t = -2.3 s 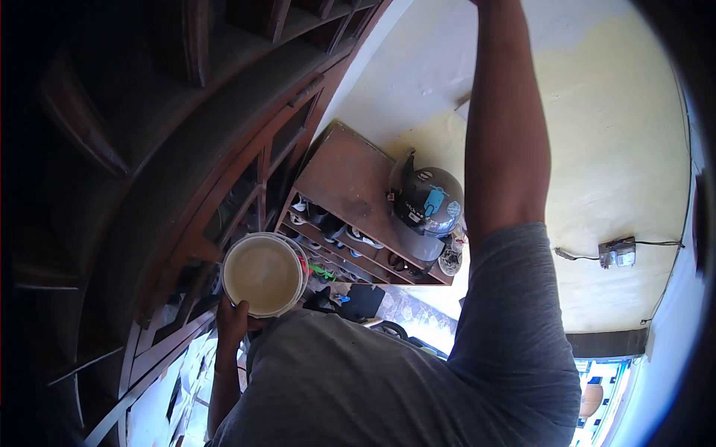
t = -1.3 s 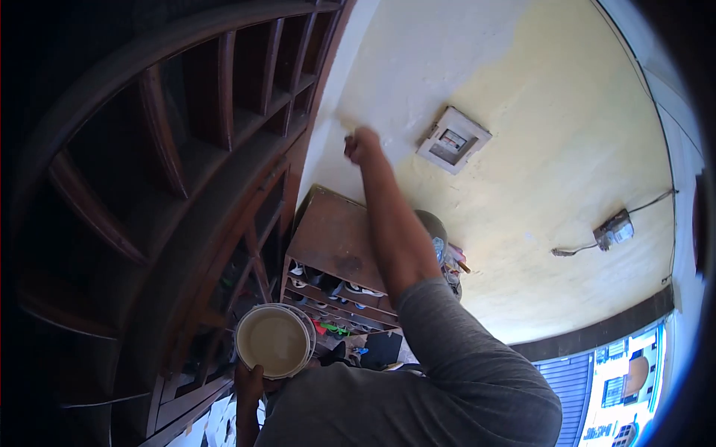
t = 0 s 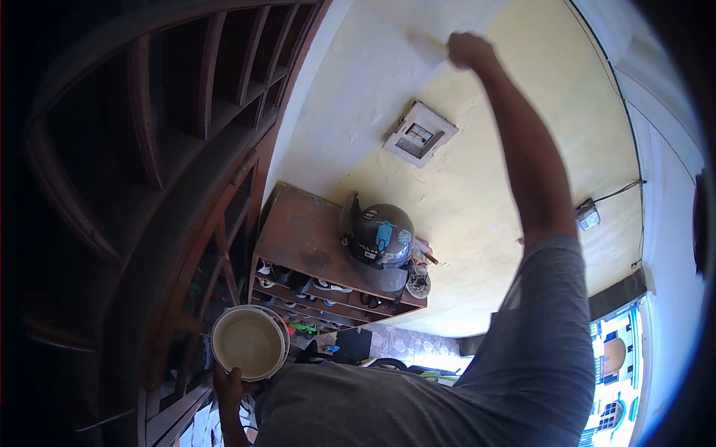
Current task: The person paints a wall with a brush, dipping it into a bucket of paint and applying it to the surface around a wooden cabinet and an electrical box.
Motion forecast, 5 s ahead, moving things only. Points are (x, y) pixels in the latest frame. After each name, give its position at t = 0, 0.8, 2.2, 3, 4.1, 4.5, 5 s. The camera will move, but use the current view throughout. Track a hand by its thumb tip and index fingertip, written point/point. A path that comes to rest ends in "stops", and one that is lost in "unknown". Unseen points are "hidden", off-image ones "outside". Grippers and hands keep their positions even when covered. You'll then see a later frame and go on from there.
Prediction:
white paint bucket: (249, 342) (255, 343) (248, 350) (257, 339) (260, 341) (263, 339) (268, 337)
wide paintbrush with pale yellow handle: (430, 46) (350, 147) (318, 175) hidden (342, 167) (327, 200) (327, 204)
left hand: (238, 371)/(230, 356) (238, 371)/(228, 354) (236, 378)/(224, 359) (242, 367)/(234, 353) (246, 368)/(237, 348) (251, 366)/(241, 348) (258, 365)/(246, 346)
right hand: (453, 51)/(455, 47) (346, 164)/(348, 166) (318, 188)/(325, 188) (366, 102)/(369, 100) (333, 176)/(328, 183) (321, 199)/(316, 203) (320, 203)/(315, 206)

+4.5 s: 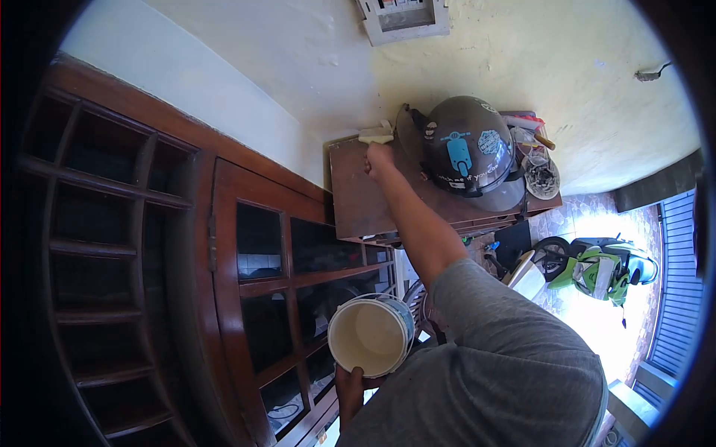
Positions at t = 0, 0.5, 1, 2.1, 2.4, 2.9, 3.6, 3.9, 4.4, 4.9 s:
wide paintbrush with pale yellow handle: (376, 137) (381, 141) (379, 141) (346, 81) (355, 151) (342, 150) (379, 128) (378, 133) (374, 127) (476, 69)
left hand: (360, 371)/(351, 351) (362, 371)/(352, 352) (365, 371)/(354, 352) (366, 369)/(357, 350) (365, 370)/(354, 349) (362, 370)/(352, 352) (373, 372)/(359, 355) (375, 373)/(360, 357) (372, 369)/(359, 354) (362, 357)/(353, 341)
right hand: (369, 141)/(366, 150) (372, 146)/(369, 153) (371, 148)/(370, 156) (347, 101)/(343, 113) (364, 168)/(370, 164) (376, 141)/(375, 132) (399, 107)/(395, 98) (397, 110)/(395, 101) (398, 110)/(397, 99) (466, 134)/(475, 119)

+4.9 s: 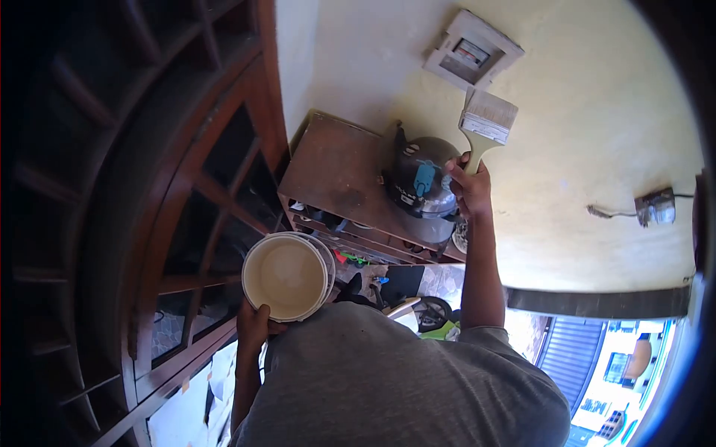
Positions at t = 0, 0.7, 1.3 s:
white paint bucket: (288, 276) (290, 276) (277, 296)
wide paintbrush with pale yellow handle: (484, 131) (369, 153) (327, 168)
left hand: (264, 306)/(259, 289) (263, 306)/(259, 285) (259, 329)/(251, 305)
right hand: (450, 165)/(460, 159) (397, 166)/(402, 156) (333, 191)/(340, 190)

